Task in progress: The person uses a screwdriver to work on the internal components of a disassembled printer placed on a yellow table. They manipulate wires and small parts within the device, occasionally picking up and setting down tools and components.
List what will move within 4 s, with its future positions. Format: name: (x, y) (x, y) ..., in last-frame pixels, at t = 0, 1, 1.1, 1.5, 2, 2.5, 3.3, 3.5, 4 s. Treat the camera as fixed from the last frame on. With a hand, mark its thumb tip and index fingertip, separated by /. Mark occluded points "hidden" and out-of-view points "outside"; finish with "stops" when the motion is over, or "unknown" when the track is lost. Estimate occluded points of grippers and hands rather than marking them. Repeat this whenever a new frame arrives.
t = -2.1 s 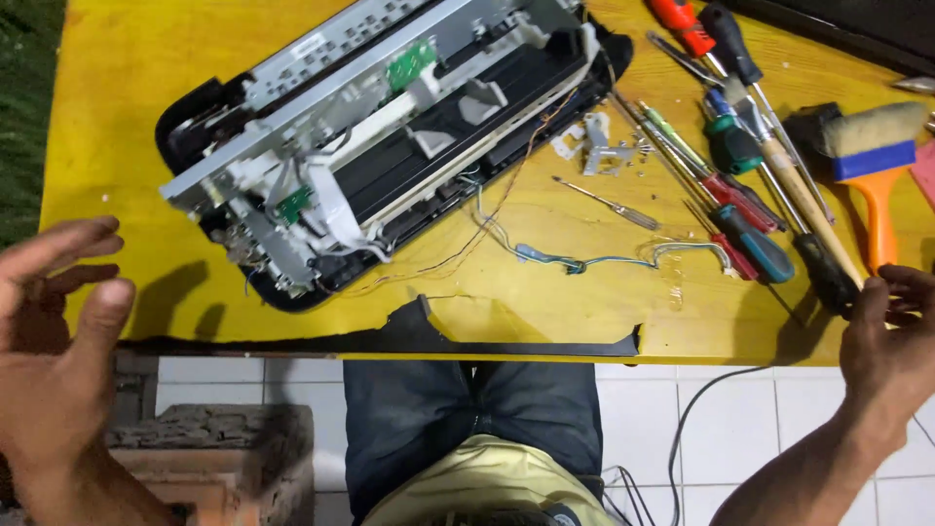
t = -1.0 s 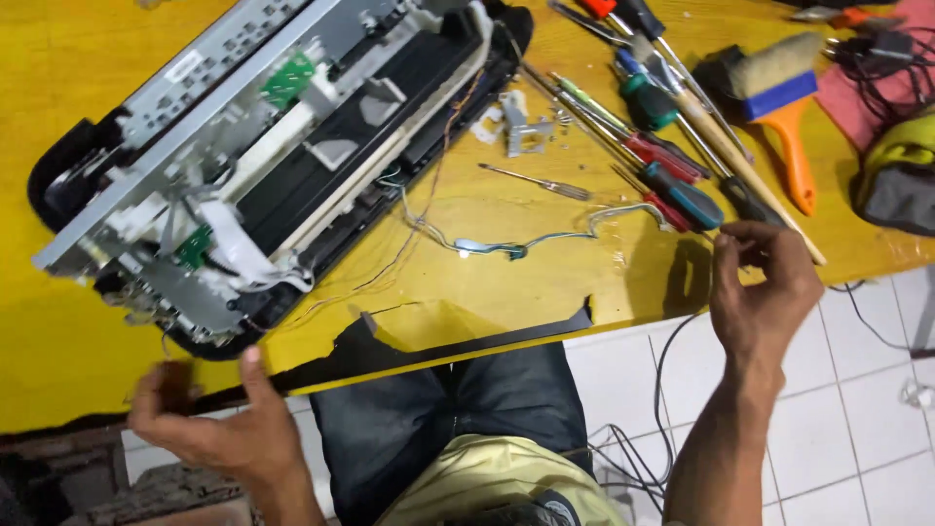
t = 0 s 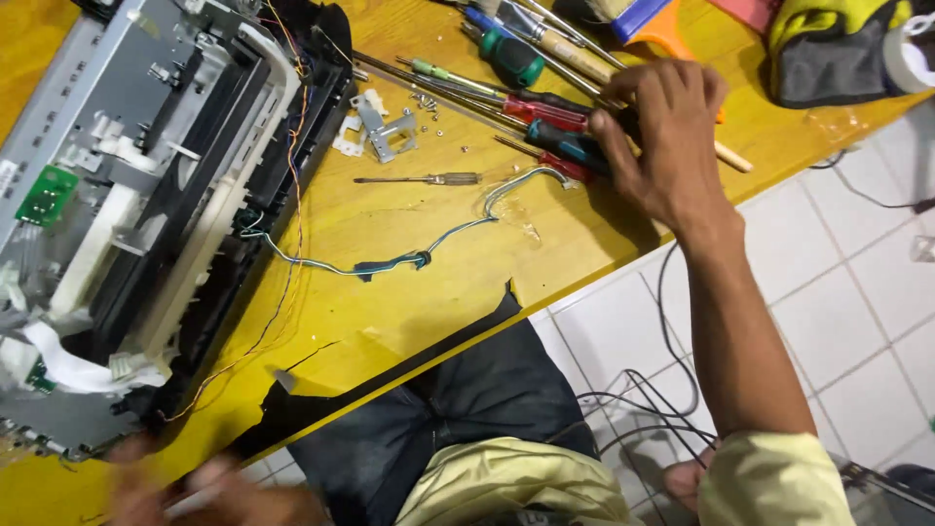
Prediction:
teal and black handled screwdriver: (526, 130) (571, 149) (586, 155) (692, 186) (603, 162) (659, 138) (583, 152) stops
thin translucent encoder strip: (453, 107) (453, 107) (444, 80) (458, 118) (444, 149) (484, 120) stops
small clear-handled screwdriver: (419, 180) (419, 180) (419, 180) (419, 180) (419, 180) (419, 175) (419, 168) (423, 172) (441, 183)
left hand: (198, 466)/(157, 474) (511, 127)/(527, 109) (532, 129)/(537, 112) (640, 153)/(631, 155) (488, 183)/(473, 178) (440, 164)/(433, 131) (466, 196)/(491, 180) (468, 198)/(486, 176) (361, 171)/(355, 146)
right hand: (595, 114)/(612, 100) (660, 174)/(663, 156) (679, 181)/(681, 163) (802, 224)/(811, 189) (725, 139)/(717, 106) (755, 144)/(742, 148) (622, 179)/(653, 154) (653, 156)/(674, 141) (675, 141)/(684, 125)

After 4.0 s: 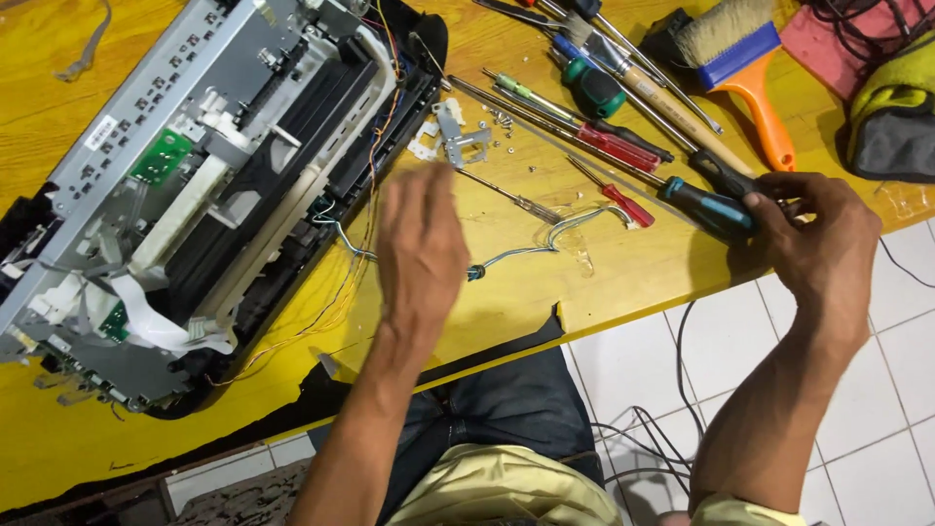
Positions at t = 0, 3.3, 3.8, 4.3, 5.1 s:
long black-handled screwdriver: (665, 129) hidden hidden (188, 277) outside

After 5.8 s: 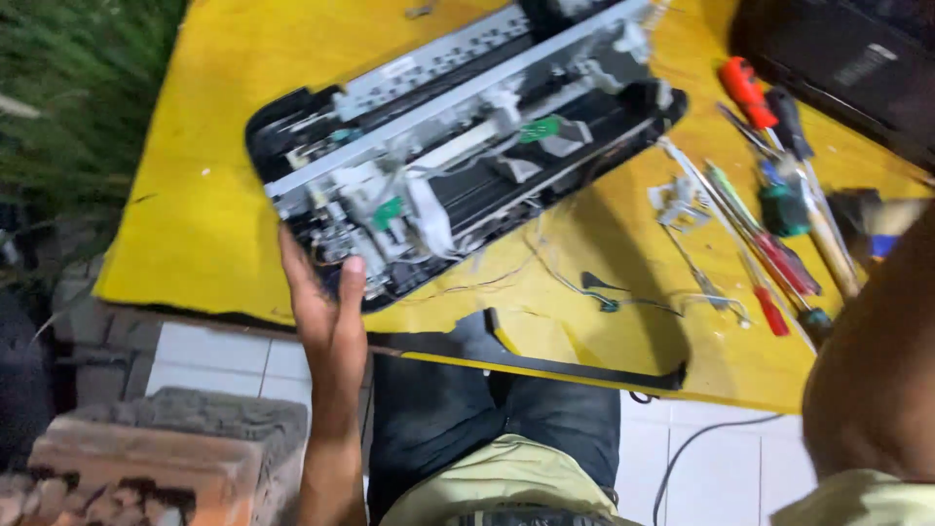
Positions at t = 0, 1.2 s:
disassembled printer: (465, 149) (475, 186)
left hand: (366, 254)/(288, 214) (314, 247)/(280, 177)
right hand: outside (701, 247)/(710, 245)

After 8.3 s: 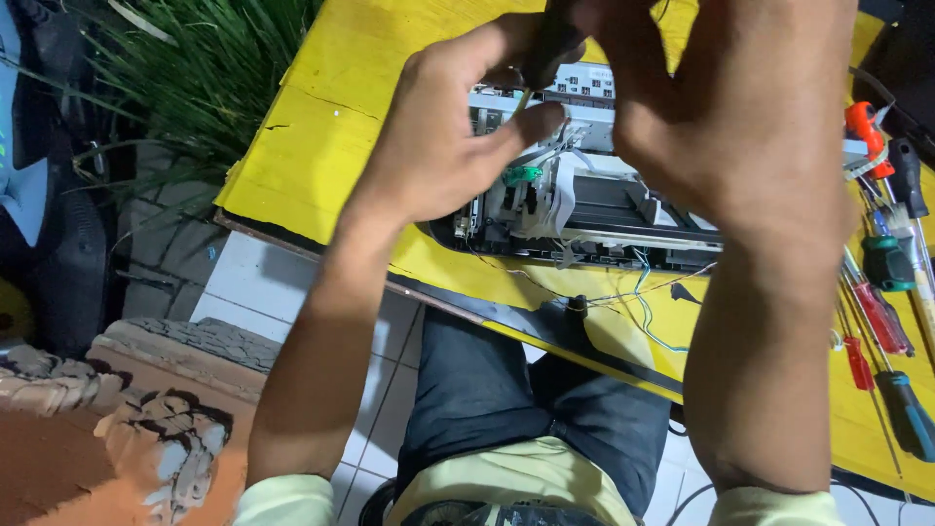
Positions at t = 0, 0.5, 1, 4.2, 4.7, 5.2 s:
long black-handled screwdriver: (538, 70) (548, 81) (542, 76) hidden hidden (631, 124)
left hand: (567, 111)/(551, 54) (559, 112)/(557, 72) (544, 123)/(556, 55) outside/(919, 270) (666, 175)/(666, 166) (521, 206)/(546, 173)

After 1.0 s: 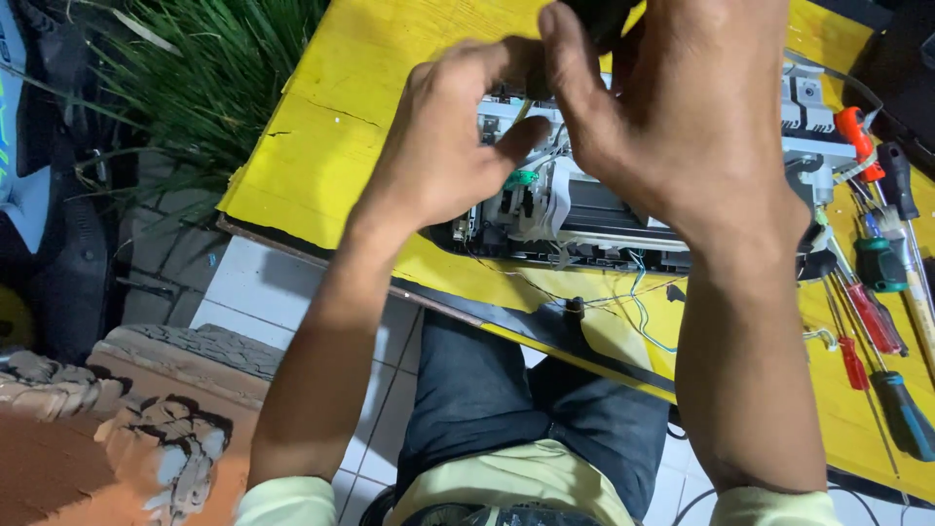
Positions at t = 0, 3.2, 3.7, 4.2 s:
long black-handled screwdriver: (538, 80) hidden hidden (625, 126)
left hand: (540, 126)/(551, 60) (927, 273)/(910, 269) (659, 174)/(658, 166) (519, 206)/(542, 174)

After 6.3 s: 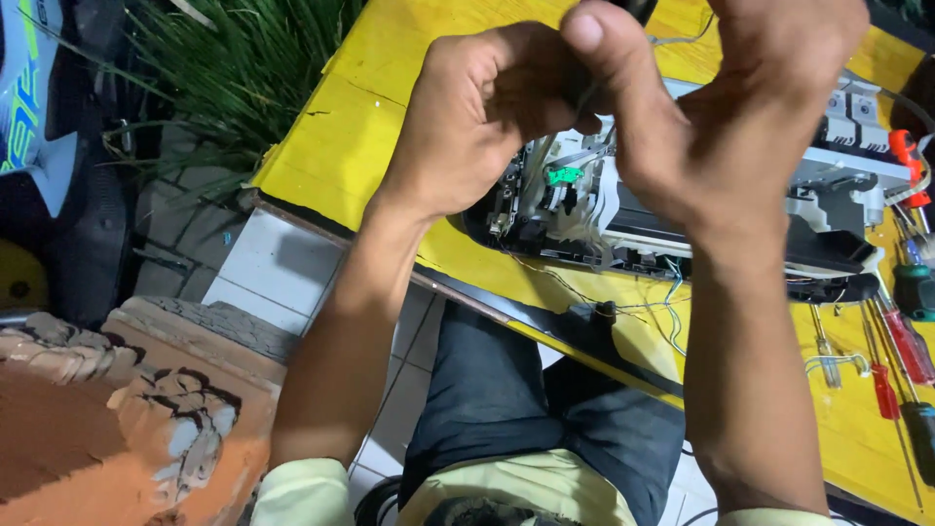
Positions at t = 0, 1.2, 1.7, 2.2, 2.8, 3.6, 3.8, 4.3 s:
long black-handled screwdriver: (580, 91) (611, 92) (589, 85) (571, 107) (586, 105) (603, 94) (590, 102) (610, 101)
left hand: (579, 108)/(594, 84) (603, 117)/(608, 78) (620, 102)/(585, 8) (628, 126)/(549, 104) (619, 132)/(565, 90) (615, 142)/(617, 83) (622, 126)/(588, 89) (623, 131)/(589, 87)

